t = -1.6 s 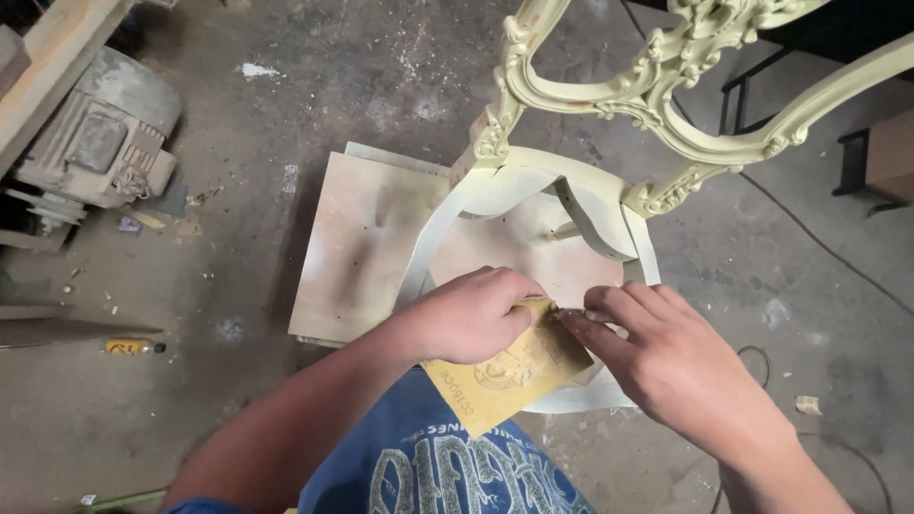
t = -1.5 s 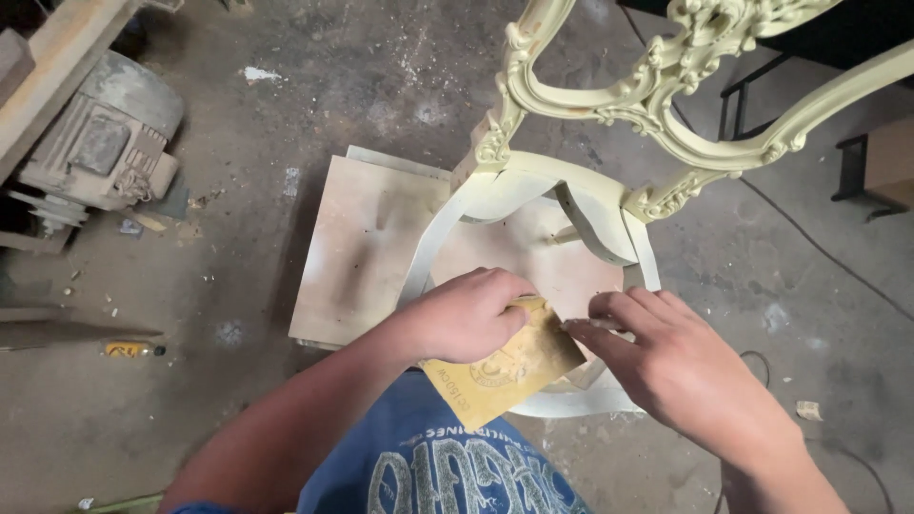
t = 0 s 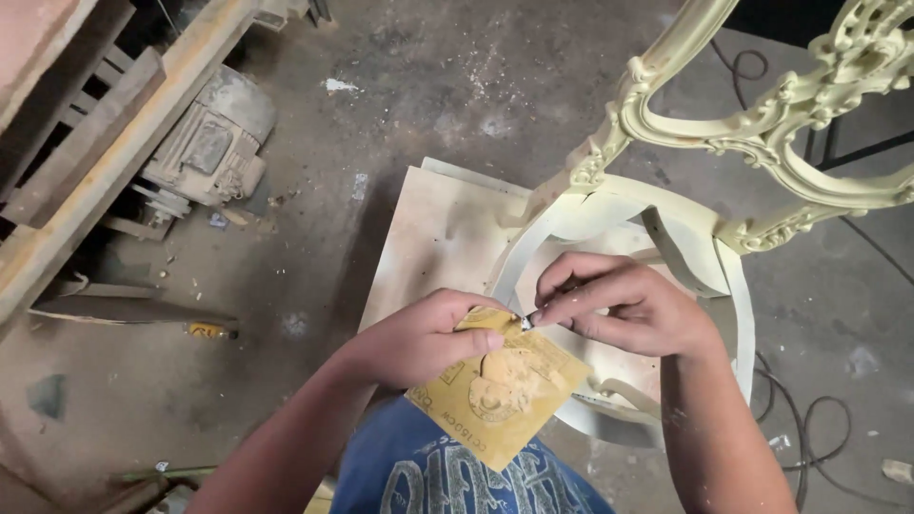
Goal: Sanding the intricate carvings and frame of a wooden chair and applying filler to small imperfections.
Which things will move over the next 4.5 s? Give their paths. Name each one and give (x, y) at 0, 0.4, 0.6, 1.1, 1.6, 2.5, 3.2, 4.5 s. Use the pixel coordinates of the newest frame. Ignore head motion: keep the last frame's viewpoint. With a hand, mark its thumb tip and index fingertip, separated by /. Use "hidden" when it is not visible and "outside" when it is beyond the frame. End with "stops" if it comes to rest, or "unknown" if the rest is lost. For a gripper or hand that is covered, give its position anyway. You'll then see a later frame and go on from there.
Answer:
yellow sandpaper square with filler: (498, 390) (514, 390) (511, 386) (474, 353) (531, 339) (504, 340) (411, 350) (405, 354)
small metal putty blade: (533, 320) (564, 309) (675, 271) (721, 270) (726, 266) (726, 266) hidden hidden
left hand: (504, 335)/(528, 344) (520, 338)/(541, 355) (509, 345)/(510, 360) (457, 319)/(468, 322) (524, 299)/(538, 306) (497, 298)/(500, 318) (391, 301)/(409, 314) (376, 303)/(378, 308)
right hand: (563, 314)/(538, 324) (596, 310)/(565, 310) (685, 284)/(675, 275) (719, 280)/(717, 277) (568, 354)/(562, 295) (593, 336)/(569, 279) (689, 120)/outside (657, 140)/(708, 35)

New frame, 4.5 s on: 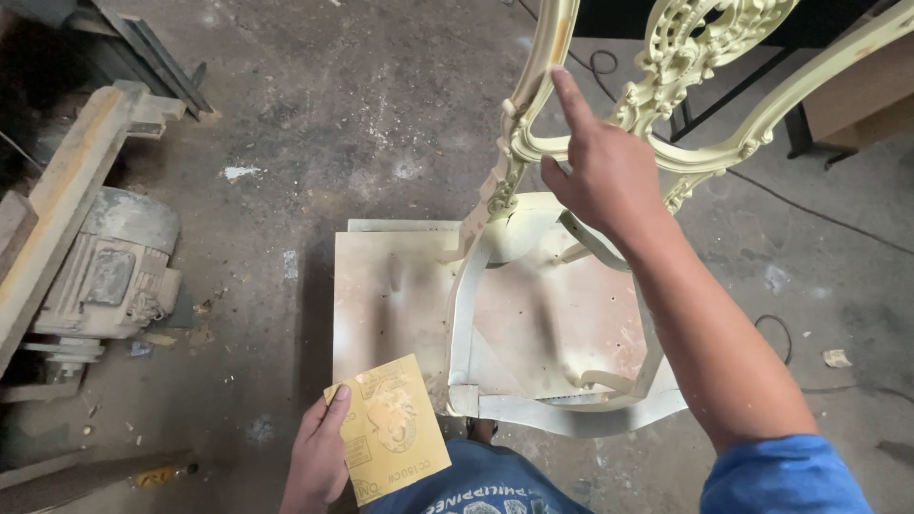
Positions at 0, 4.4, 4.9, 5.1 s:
yellow sandpaper square with filler: (388, 428) hidden (512, 369) (509, 368)
right hand: (549, 162)/(558, 69) (751, 213)/(782, 159) (657, 330)/(666, 292) (656, 342)/(665, 316)

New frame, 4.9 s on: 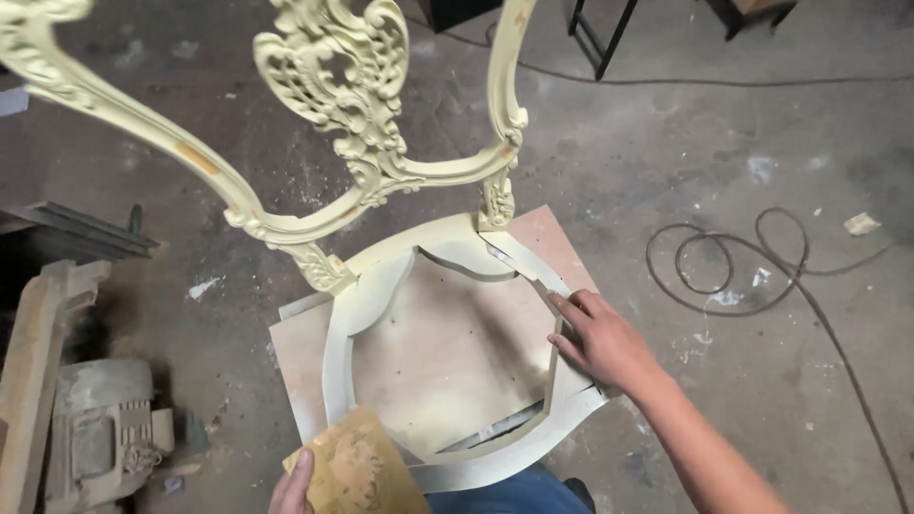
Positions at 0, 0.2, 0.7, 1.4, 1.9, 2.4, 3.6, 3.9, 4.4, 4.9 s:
yellow sandpaper square with filler: (360, 471) (384, 455) (427, 437) hidden hidden hidden (334, 497) (316, 485) outside outside
small metal putty blade: (500, 254) (500, 254) (500, 254) (500, 254) (493, 252) hidden (386, 385) (353, 448) (261, 507) (259, 489)
left hand: (324, 482)/(301, 456) (336, 422)/(360, 415) (391, 406)/(384, 414) unknown
right hand: (552, 338)/(550, 293) (554, 351)/(561, 317) (575, 358)/(589, 355) (527, 259)/(526, 246) (502, 254)/(503, 255) (506, 254)/(513, 255) (433, 388)/(414, 383) (379, 461)/(379, 446) (298, 498)/(284, 498) (305, 495)/(278, 487)

